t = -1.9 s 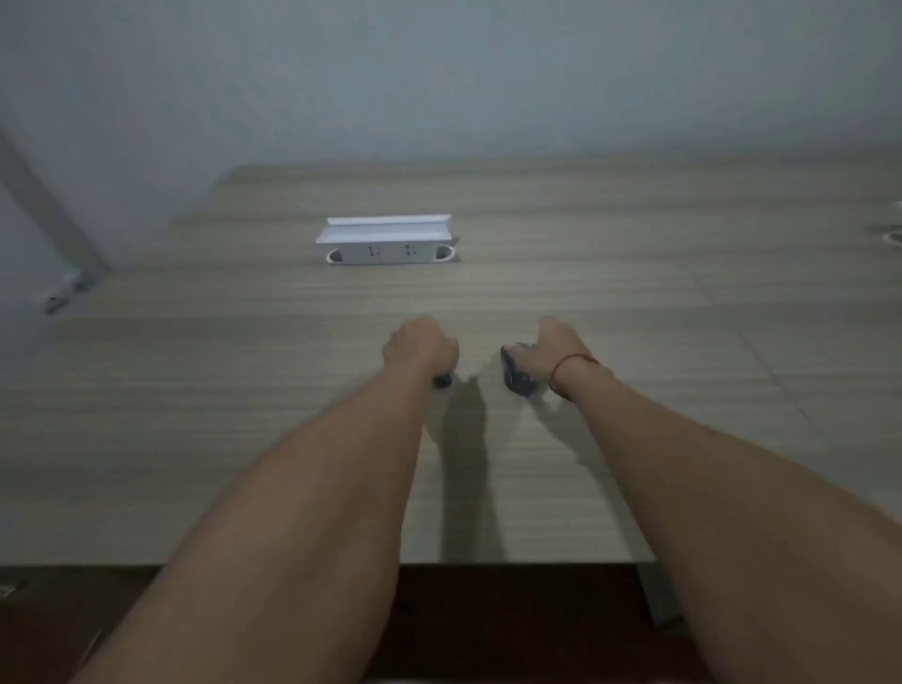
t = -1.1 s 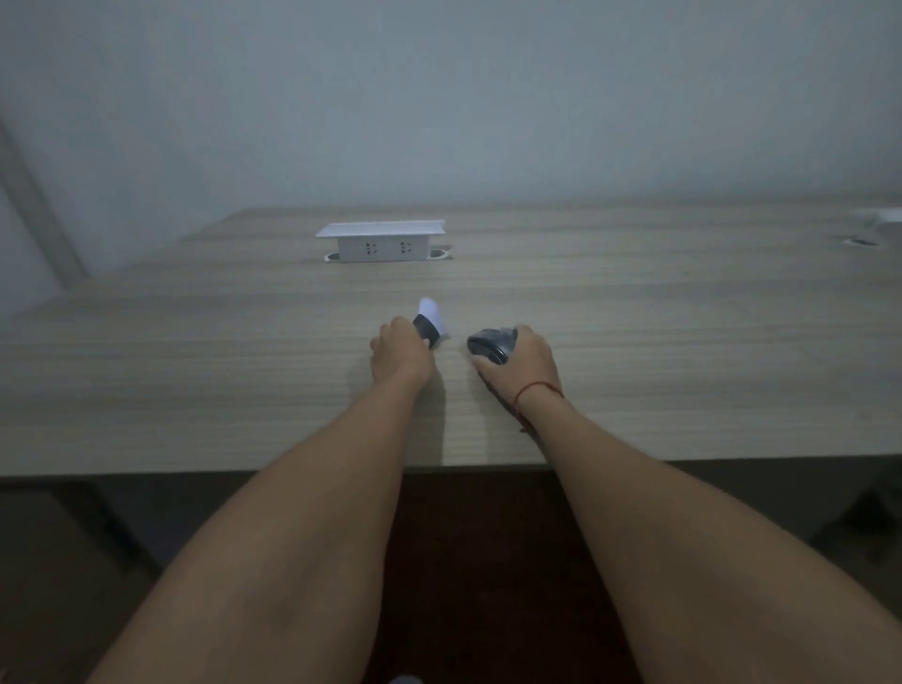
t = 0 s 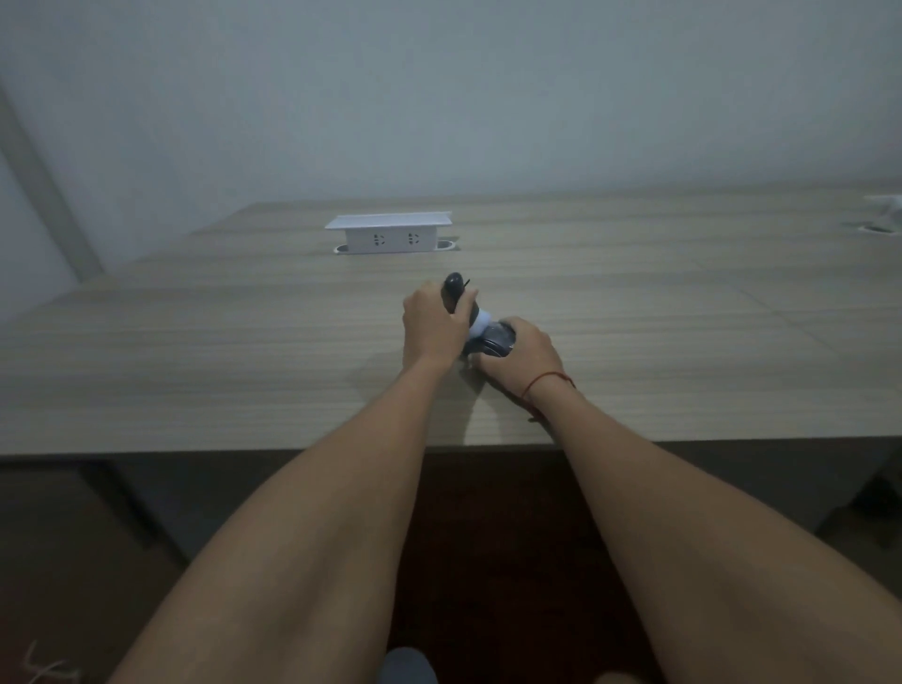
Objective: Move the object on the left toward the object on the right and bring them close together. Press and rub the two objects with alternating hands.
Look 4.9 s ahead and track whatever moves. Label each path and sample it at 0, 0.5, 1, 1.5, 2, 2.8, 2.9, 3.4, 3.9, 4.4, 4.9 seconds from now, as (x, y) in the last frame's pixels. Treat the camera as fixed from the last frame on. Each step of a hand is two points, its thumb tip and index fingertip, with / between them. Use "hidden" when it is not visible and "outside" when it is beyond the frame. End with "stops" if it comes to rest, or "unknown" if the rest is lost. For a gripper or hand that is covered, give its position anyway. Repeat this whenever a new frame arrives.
black-handled brush with white bristles: (465, 307) (451, 309) (452, 315) (458, 316) (464, 309) (463, 317) (450, 319) (452, 329) (464, 341) (465, 335) (459, 332)
left hand: (469, 285)/(453, 306) (453, 291)/(443, 308) (453, 297)/(440, 313) (461, 297)/(449, 309) (464, 287)/(454, 309) (463, 300)/(456, 313) (455, 304)/(445, 316) (446, 307)/(436, 322) (459, 318)/(449, 327) (451, 306)/(450, 323) (451, 309)/(443, 319)
right hand: (466, 358)/(488, 334) (466, 358)/(488, 336) (465, 358)/(488, 336) (465, 357)/(490, 338) (468, 356)/(493, 339) (471, 356)/(497, 336) (477, 345)/(503, 324) (497, 324)/(507, 322) (500, 322)/(510, 324) (498, 320)/(504, 337) (499, 321)/(506, 343)

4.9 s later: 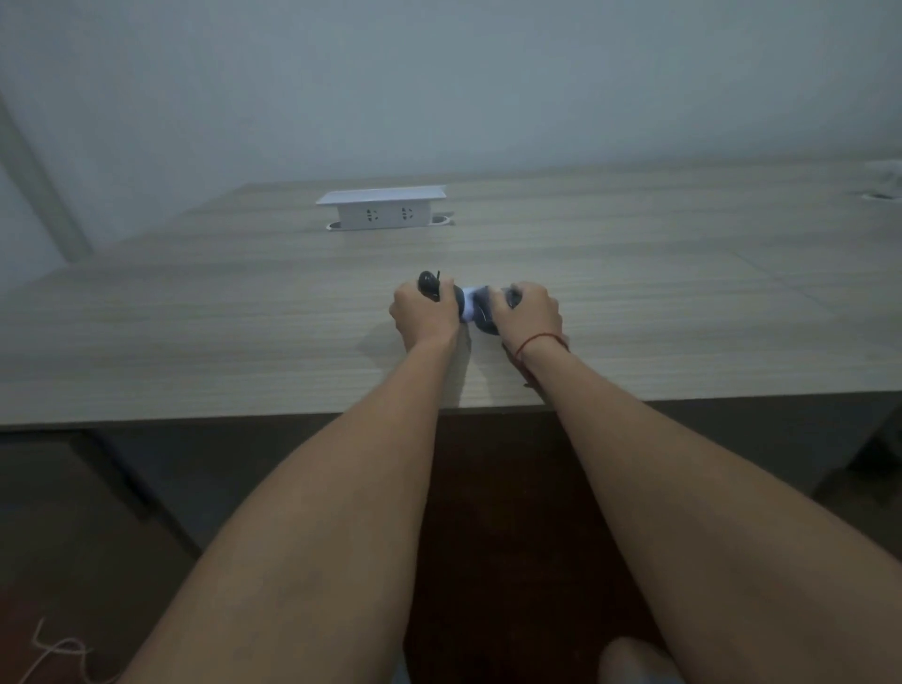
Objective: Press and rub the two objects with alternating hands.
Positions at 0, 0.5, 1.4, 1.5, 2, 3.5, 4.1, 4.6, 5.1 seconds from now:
black-handled brush with white bristles: (451, 298) (464, 309) (465, 305) (462, 305) (458, 305) (443, 275) (431, 291) (431, 299) (428, 287)
black computer mouse: (492, 307) (496, 313) (499, 313) (498, 311) (498, 306) (476, 319) (471, 321) (478, 317) (484, 318)
left hand: (444, 275)/(435, 286) (450, 288)/(448, 300) (459, 289)/(454, 300) (456, 287)/(450, 299) (452, 285)/(445, 299) (440, 252)/(425, 264) (432, 270)/(416, 273) (428, 280)/(416, 289) (421, 264)/(414, 278)
right hand: (493, 287)/(500, 309) (493, 286)/(499, 301) (491, 287)/(499, 298) (491, 287)/(501, 298) (493, 285)/(498, 300) (477, 340)/(487, 302) (463, 340)/(479, 300) (468, 337)/(503, 284) (456, 341)/(506, 282)

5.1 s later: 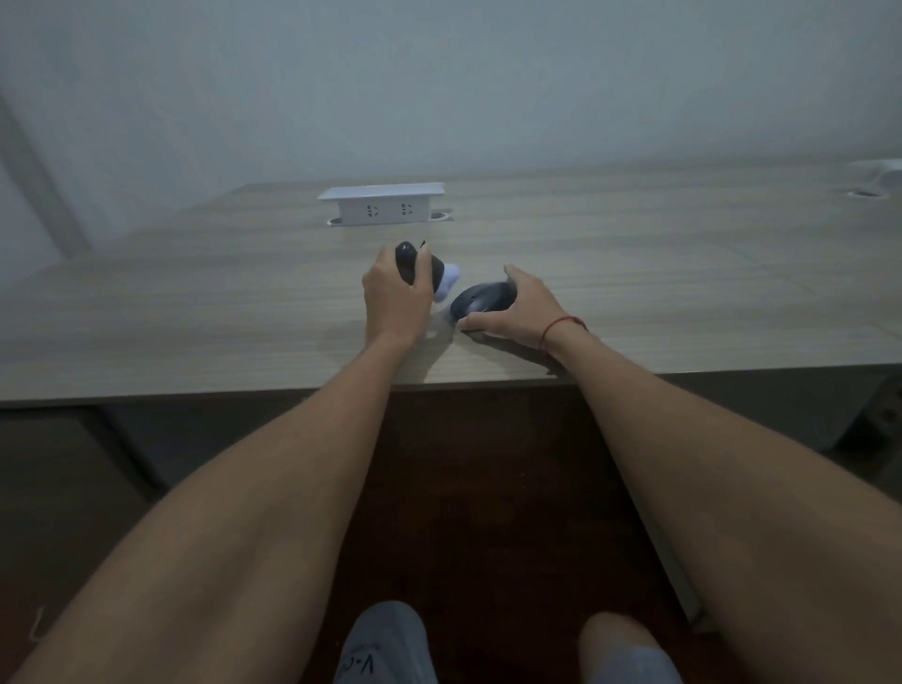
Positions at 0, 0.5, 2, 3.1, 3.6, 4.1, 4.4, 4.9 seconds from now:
black-handled brush with white bristles: (430, 271) (450, 275) (464, 278) (441, 268) (450, 281) (458, 284) (472, 259) (481, 263)
left hand: (423, 248)/(416, 262) (448, 253)/(436, 270) (467, 252)/(455, 265) (439, 240)/(431, 258) (455, 259)/(437, 270) (466, 259)/(448, 270) (473, 232)/(463, 250) (482, 237)/(471, 251)
right hand: (457, 323)/(504, 268) (462, 323)/(495, 278) (458, 321)/(506, 272) (462, 321)/(506, 271) (457, 314)/(503, 273) (466, 317)/(499, 271) (466, 317)/(494, 279) (469, 318)/(490, 286)

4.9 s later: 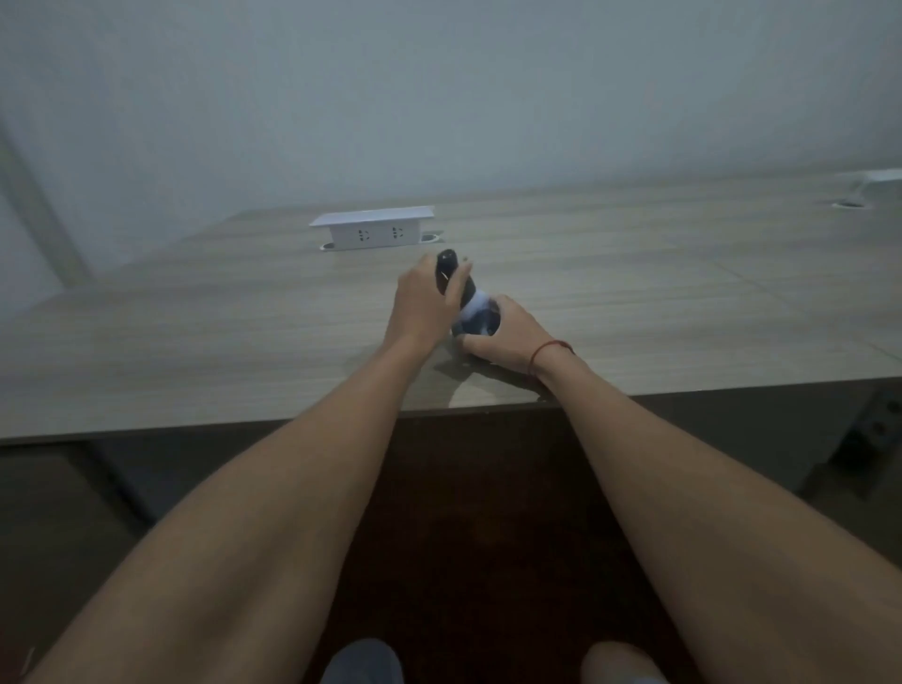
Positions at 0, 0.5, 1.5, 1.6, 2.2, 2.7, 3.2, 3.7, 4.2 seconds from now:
black-handled brush with white bristles: (464, 288) (454, 298) (442, 312) (442, 316) (447, 298) (444, 303) (430, 310) (445, 302) (465, 297)
black computer mouse: (479, 320) (491, 334) (487, 330) (487, 328) (481, 330) (481, 331) (479, 328) (484, 325) (492, 326)
left hand: (463, 263)/(454, 276) (454, 278)/(444, 293) (440, 289)/(430, 299) (440, 290)/(433, 304) (445, 271)/(432, 290) (443, 281)/(436, 298) (432, 291)/(424, 308) (445, 278)/(437, 299) (464, 271)/(456, 287)
right hand: (454, 343)/(475, 309) (485, 324)/(493, 299) (483, 323)/(491, 303) (482, 321)/(491, 301) (471, 349)/(486, 309) (474, 344)/(483, 309) (484, 337)/(483, 295) (459, 347)/(491, 312) (456, 337)/(482, 326)

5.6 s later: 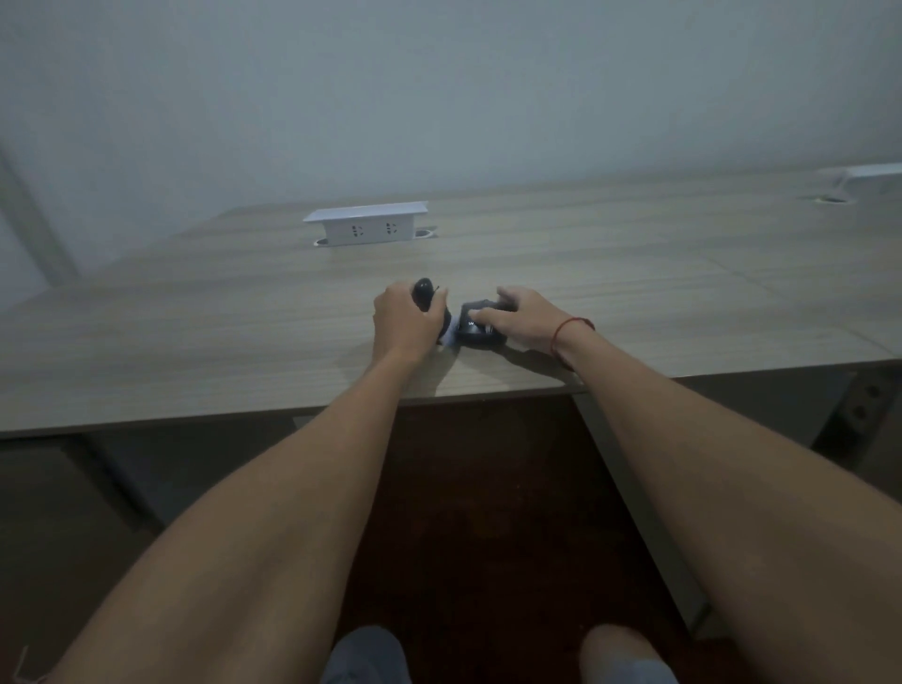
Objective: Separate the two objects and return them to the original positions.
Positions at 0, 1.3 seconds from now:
left hand: (443, 282)/(435, 303) (428, 322)/(436, 309)

